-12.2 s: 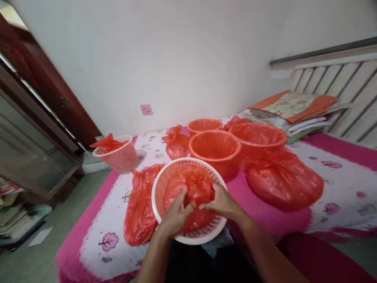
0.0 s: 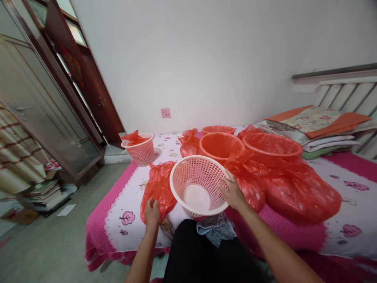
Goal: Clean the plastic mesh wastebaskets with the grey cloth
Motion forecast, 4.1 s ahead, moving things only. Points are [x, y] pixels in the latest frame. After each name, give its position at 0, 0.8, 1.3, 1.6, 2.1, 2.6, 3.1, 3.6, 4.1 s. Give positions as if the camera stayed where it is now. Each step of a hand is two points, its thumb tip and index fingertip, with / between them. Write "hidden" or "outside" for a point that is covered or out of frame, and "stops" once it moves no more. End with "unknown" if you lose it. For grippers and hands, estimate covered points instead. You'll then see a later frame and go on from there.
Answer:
pale pink mesh wastebasket: [199, 187] [199, 187] [198, 186] [194, 184] [192, 182] [194, 184] stops
flat empty red plastic bag: [158, 191] [161, 184] [150, 186] [146, 193] stops
grey cloth: [217, 230] [217, 230] [217, 230] [217, 230] [217, 230] [210, 224] [209, 223] [203, 258] [204, 253]
left hand: [157, 198]/[155, 194] [160, 204]/[158, 201] [149, 210]/[140, 202] [177, 223]/[174, 213] [195, 239]/[196, 225] [195, 236]/[196, 223] [197, 235]/[196, 221] [195, 230]/[195, 218] [195, 231]/[194, 220]
right hand: [220, 184]/[218, 179] [220, 184]/[218, 179] [218, 182]/[215, 176] [216, 180]/[214, 175] [219, 176]/[220, 166] [213, 235]/[213, 216] [218, 218]/[215, 218] [210, 246]/[211, 252] [211, 244]/[211, 249]

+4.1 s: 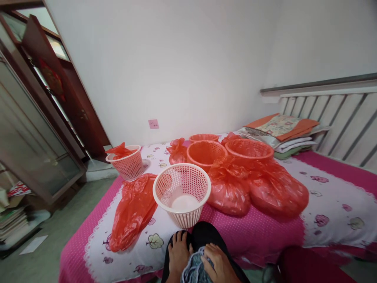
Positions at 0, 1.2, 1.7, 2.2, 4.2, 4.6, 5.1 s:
pale pink mesh wastebasket: [183, 195] [183, 195] [183, 195] [183, 195] [198, 223] [200, 222] [201, 225]
grey cloth: [197, 268] hidden [202, 263] [198, 265] [207, 178] [191, 177] [182, 183]

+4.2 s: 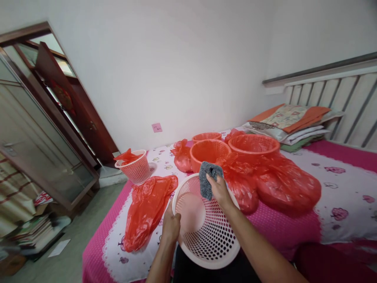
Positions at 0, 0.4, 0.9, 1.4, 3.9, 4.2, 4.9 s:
pale pink mesh wastebasket: [205, 222] [207, 221] [208, 224] [209, 225] [210, 232] [211, 235] [207, 232]
grey cloth: [209, 178] [193, 178] [185, 184] [201, 178] [211, 183] [210, 185] [220, 190]
left hand: [179, 213]/[177, 194] [181, 214]/[181, 193] [181, 214]/[181, 194] [184, 217]/[182, 195] [192, 190]/[198, 179] [192, 194]/[197, 181] [188, 188]/[193, 182]
right hand: [206, 173]/[204, 171] [187, 185]/[183, 176] [186, 201]/[174, 186] [197, 188]/[191, 173] [208, 194]/[208, 175] [207, 189]/[202, 178] [219, 193]/[219, 184]

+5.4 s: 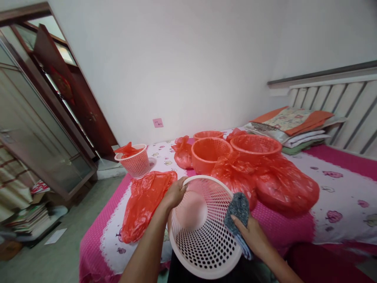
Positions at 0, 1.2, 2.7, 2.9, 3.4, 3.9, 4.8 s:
pale pink mesh wastebasket: [204, 227] [200, 204] [198, 202] [199, 202] [199, 202] [199, 201] [198, 204]
grey cloth: [238, 218] [217, 177] [228, 196] [229, 199] [228, 200] [229, 205] [231, 215]
left hand: [190, 184]/[194, 180] [172, 188]/[174, 185] [171, 192]/[173, 186] [173, 193]/[174, 186] [172, 192]/[174, 186] [172, 192]/[173, 187] [173, 196]/[174, 191]
right hand: [233, 215]/[231, 211] [218, 182]/[218, 175] [222, 208]/[227, 196] [224, 212]/[227, 200] [227, 214]/[229, 204] unknown

